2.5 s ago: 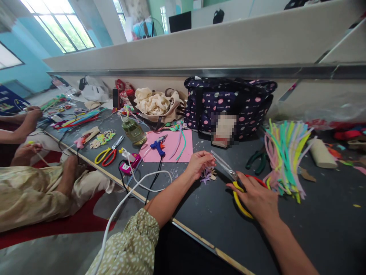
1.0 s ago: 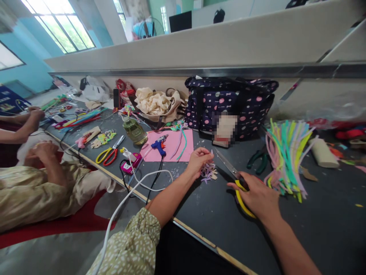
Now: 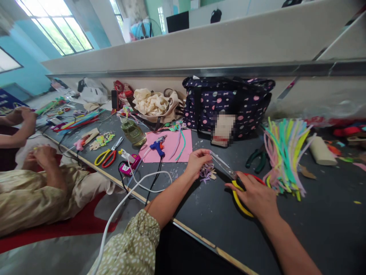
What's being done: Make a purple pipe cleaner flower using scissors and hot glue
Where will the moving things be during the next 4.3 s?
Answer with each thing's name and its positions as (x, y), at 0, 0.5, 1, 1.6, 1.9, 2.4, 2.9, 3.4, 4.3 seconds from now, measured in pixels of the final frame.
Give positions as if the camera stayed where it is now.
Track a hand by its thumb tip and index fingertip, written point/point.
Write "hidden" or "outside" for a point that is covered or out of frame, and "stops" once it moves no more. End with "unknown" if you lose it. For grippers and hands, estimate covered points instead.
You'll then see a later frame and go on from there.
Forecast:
scissors with yellow and red handles: (234, 176) (235, 176) (236, 176) (242, 174) (247, 173) (253, 169) stops
left hand: (214, 156)/(211, 153) (214, 157)/(211, 154) (216, 157)/(211, 154) (213, 156)/(212, 154) (209, 159)/(213, 160) (227, 173)/(227, 173) (238, 202)/(240, 202) (237, 186)/(241, 183) (239, 189)/(235, 186)
right hand: (231, 183)/(237, 172) (231, 182)/(239, 170) (233, 182)/(239, 171) (235, 180)/(246, 171) (241, 177)/(251, 171) (247, 173)/(255, 170) (244, 173)/(253, 171) stops

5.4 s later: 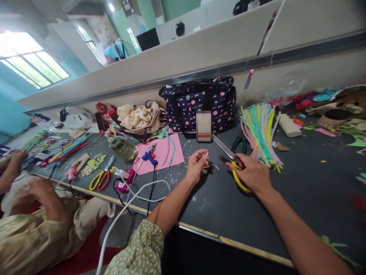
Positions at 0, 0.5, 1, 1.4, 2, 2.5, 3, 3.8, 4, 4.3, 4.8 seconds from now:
scissors with yellow and red handles: (234, 158) (223, 166) stops
small purple craft piece: (206, 155) (197, 152) (196, 151) (196, 151) (197, 152) stops
left hand: (208, 156)/(207, 153) (199, 152)/(197, 152) stops
right hand: (229, 162)/(235, 159) (221, 171)/(224, 164) stops

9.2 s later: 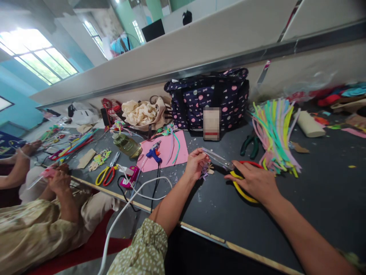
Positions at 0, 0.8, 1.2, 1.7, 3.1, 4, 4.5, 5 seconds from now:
scissors with yellow and red handles: (232, 167) (232, 167) (233, 166) (232, 167) (231, 167) (231, 168) (236, 163) (239, 164)
right hand: (230, 174)/(234, 163) (228, 174)/(233, 164) (227, 174)/(235, 164) (228, 174)/(235, 164) (229, 173)/(233, 163) (230, 174)/(233, 164) (231, 171)/(238, 162) (236, 168)/(243, 161)

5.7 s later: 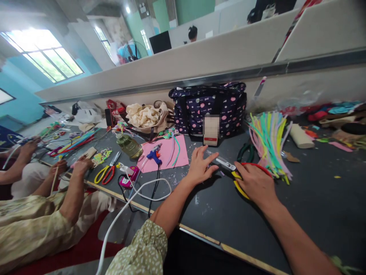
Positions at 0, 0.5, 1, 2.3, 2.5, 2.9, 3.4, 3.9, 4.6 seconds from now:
scissors with yellow and red handles: (233, 169) (243, 160) (241, 162) (231, 169) (232, 171) (230, 172) stops
small purple craft piece: (222, 173) (222, 173) hidden (202, 154) (202, 154) (201, 155) (198, 153) (199, 155) (201, 155)
left hand: (218, 167)/(219, 156) (204, 157)/(206, 157) (222, 175)/(225, 173) (204, 154)/(202, 155) (203, 154)/(202, 154) (201, 153)/(200, 154) (201, 154)/(199, 153) (202, 154)/(200, 155) (203, 155)/(201, 156)
right hand: (238, 175)/(236, 164) (243, 169)/(243, 157) (237, 167)/(246, 156) (231, 174)/(233, 163) (230, 175)/(232, 165) (230, 177)/(231, 167) stops

